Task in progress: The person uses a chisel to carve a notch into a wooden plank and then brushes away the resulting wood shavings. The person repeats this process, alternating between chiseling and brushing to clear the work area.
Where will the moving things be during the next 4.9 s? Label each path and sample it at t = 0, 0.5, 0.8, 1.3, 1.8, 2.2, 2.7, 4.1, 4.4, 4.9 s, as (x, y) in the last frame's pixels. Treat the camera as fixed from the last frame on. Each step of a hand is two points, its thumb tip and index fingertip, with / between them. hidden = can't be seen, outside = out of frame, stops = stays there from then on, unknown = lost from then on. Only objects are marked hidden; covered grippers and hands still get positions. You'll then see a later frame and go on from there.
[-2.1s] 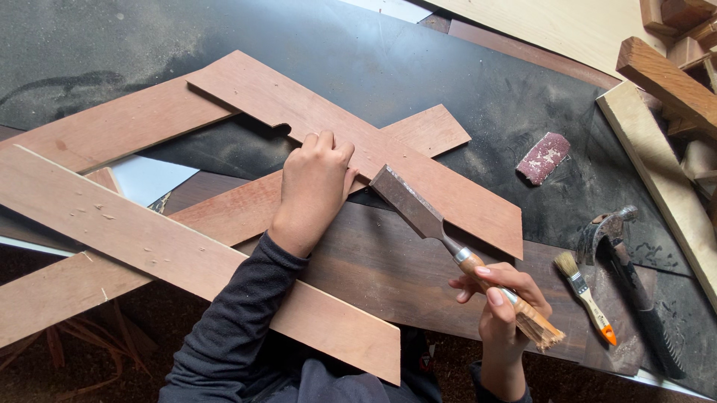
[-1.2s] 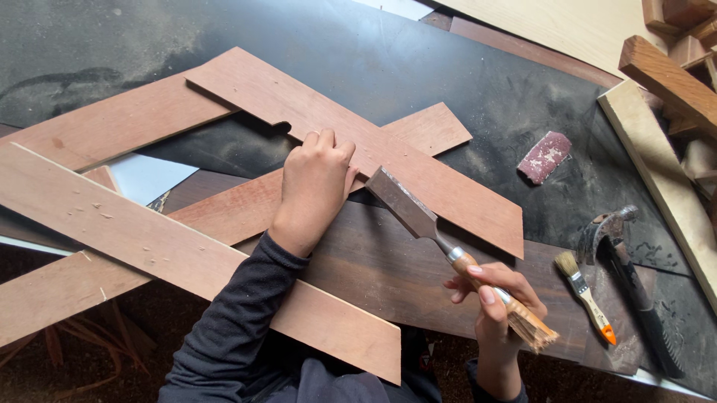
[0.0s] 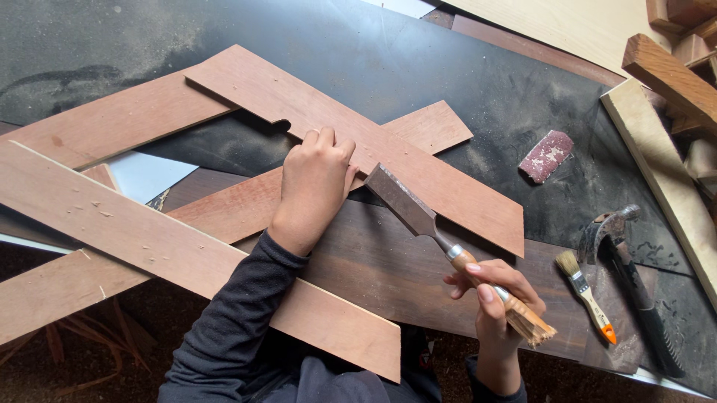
wide chisel with wooden handle: (441, 240) (446, 246) (443, 240) (446, 241) (443, 239) (445, 242) (449, 247) (452, 249) (456, 257) (457, 258)
right hand: (485, 287)/(475, 269) (493, 291)/(482, 271) (486, 284)/(475, 264) (493, 289)/(482, 268) (488, 286)/(479, 268) (490, 291)/(481, 270) (494, 297)/(485, 276) (487, 298)/(480, 278) (495, 305)/(486, 284) (494, 301)/(487, 281)

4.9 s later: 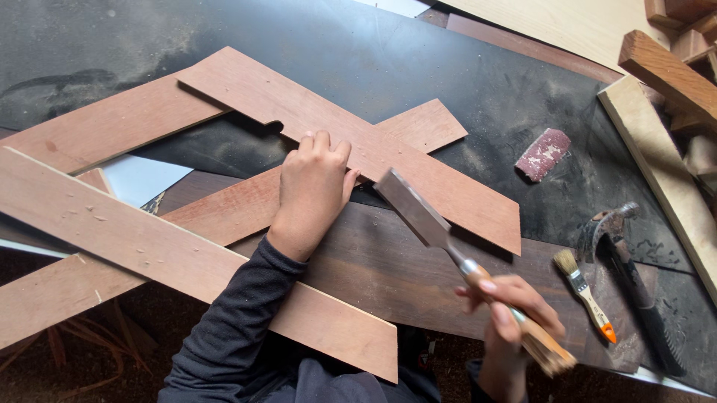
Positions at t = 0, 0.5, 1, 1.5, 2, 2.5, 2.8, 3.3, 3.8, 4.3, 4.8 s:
wide chisel with wooden handle: (455, 254) (441, 246) (439, 253) (450, 237) (459, 229) (459, 230) (453, 223) (464, 225) (462, 230) (460, 233) (466, 238)
left hand: (355, 173)/(339, 156) (354, 173)/(340, 154) (353, 173)/(338, 156) (349, 213)/(352, 176) (321, 206)/(350, 173) (314, 207)/(349, 169) (317, 208)/(348, 168) (320, 208)/(349, 166) (315, 206)/(347, 168) (313, 202)/(333, 169) (308, 204)/(334, 159)
right hand: (492, 297)/(485, 277) (483, 295)/(475, 275) (477, 301)/(470, 281) (501, 276)/(487, 259) (532, 268)/(503, 240) (527, 266)/(509, 245) (517, 254)/(499, 236) (532, 253)/(504, 235) (515, 265)/(496, 243) (516, 275)/(495, 255) (518, 277)/(497, 256)

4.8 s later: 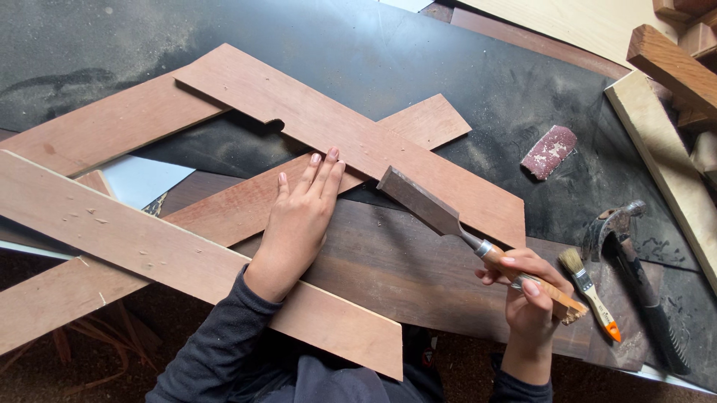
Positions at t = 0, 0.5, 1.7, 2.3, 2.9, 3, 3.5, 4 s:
wide chisel with wooden handle: (470, 240) (485, 248) (489, 244) (490, 243) (481, 241) (482, 241) stops
left hand: (311, 203)/(337, 159) (349, 227)/(363, 178) (359, 214)/(355, 154) (358, 216)/(356, 158) (357, 219)/(357, 162) (356, 219)/(357, 162) (357, 213)/(359, 157) (358, 211)/(361, 154)
right hand: (523, 280)/(501, 258) (540, 298)/(519, 276) (564, 273)/(527, 261) (565, 269)/(526, 259) (552, 268)/(517, 256) (555, 269)/(519, 256) (559, 270)/(522, 260) (560, 265)/(522, 257)

